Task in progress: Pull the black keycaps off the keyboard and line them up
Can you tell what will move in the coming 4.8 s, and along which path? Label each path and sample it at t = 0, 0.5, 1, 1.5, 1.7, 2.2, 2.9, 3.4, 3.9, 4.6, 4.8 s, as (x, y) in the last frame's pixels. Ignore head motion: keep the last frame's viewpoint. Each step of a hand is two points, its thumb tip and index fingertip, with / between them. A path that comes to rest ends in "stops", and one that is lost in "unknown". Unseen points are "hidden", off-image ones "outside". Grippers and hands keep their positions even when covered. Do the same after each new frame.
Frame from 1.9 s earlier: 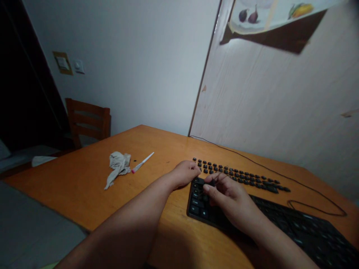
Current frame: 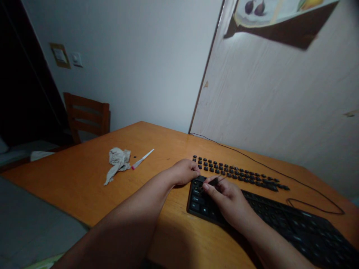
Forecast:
black-handled wire keycap puller: (214, 182) (210, 186) (212, 183) (209, 183) (210, 182) (218, 177) (227, 173) (224, 175) (236, 172) (240, 170) (241, 170)
wide black keycap: hidden hidden hidden hidden hidden hidden (213, 175) (211, 179) (201, 167) (194, 170) (194, 171)
left hand: (199, 175)/(199, 176) (199, 175)/(199, 176) (198, 175)/(199, 176) (198, 175)/(199, 176) (198, 175)/(199, 177) (199, 175)/(199, 177) (212, 180)/(211, 177) (210, 181)/(209, 178) (199, 170)/(198, 166) (193, 171)/(190, 171) (192, 171)/(191, 171)
right hand: (206, 185)/(205, 187) (204, 191)/(202, 189) (204, 187)/(203, 188) (202, 191)/(202, 189) (202, 189)/(203, 188) (210, 180)/(211, 180) (217, 174)/(217, 174) (215, 178)/(215, 175) (224, 171)/(226, 170) (229, 170)/(229, 168) (229, 169)/(229, 167)

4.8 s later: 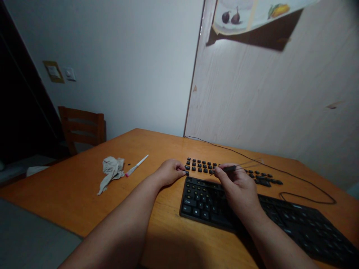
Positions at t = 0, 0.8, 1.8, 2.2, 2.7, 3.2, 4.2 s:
black-handled wire keycap puller: (229, 169) (229, 169) (210, 181) (210, 182) (209, 183) stops
left hand: (186, 174)/(185, 174) (185, 174)/(185, 172) (187, 174)/(187, 175) (186, 175)/(186, 178) (188, 180)/(191, 181) (186, 181)/(191, 182) (193, 186)/(192, 181)
right hand: (217, 169)/(219, 167) (217, 169)/(219, 168) (202, 188)/(203, 186) (203, 189)/(203, 189) (202, 190)/(203, 189) stops

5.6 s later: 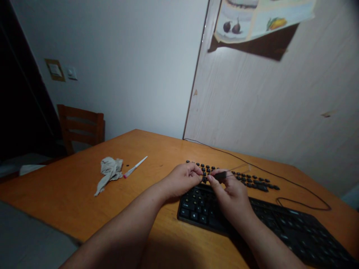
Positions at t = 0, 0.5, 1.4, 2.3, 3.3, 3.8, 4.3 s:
black-handled wire keycap puller: (220, 176) (215, 178) (218, 175) (230, 168) (224, 172) (224, 172) (230, 170)
small black keycap: (204, 179) (202, 179) (204, 176) (200, 160) (207, 173) (208, 174) (194, 171)
left hand: (202, 180)/(203, 177) (203, 181)/(202, 176) (204, 178)/(206, 174) (200, 164)/(200, 160) (206, 174)/(205, 169) (207, 178)/(208, 173) (193, 173)/(194, 172)
right hand: (211, 177)/(211, 175) (208, 181)/(207, 176) (209, 177)/(209, 175) (221, 167)/(220, 168) (216, 170)/(214, 172) (215, 170)/(214, 174) (222, 166)/(220, 170)

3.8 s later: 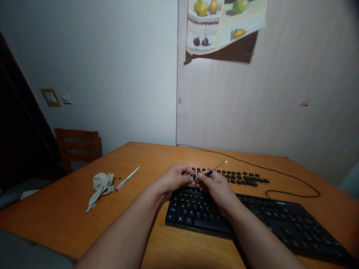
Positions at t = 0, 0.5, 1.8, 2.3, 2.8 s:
black-handled wire keycap puller: (208, 173) (213, 170) (217, 169) (217, 169) (214, 169)
small black keycap: (194, 177) (183, 176) (182, 182) stops
left hand: (194, 182)/(195, 177) (183, 178)/(184, 177) (182, 183)/(184, 180) (181, 175)/(183, 174) (182, 172)/(181, 174)
right hand: (198, 173)/(200, 177) (205, 168)/(205, 172) (207, 166)/(208, 171) (208, 166)/(208, 170) (205, 169)/(207, 172)

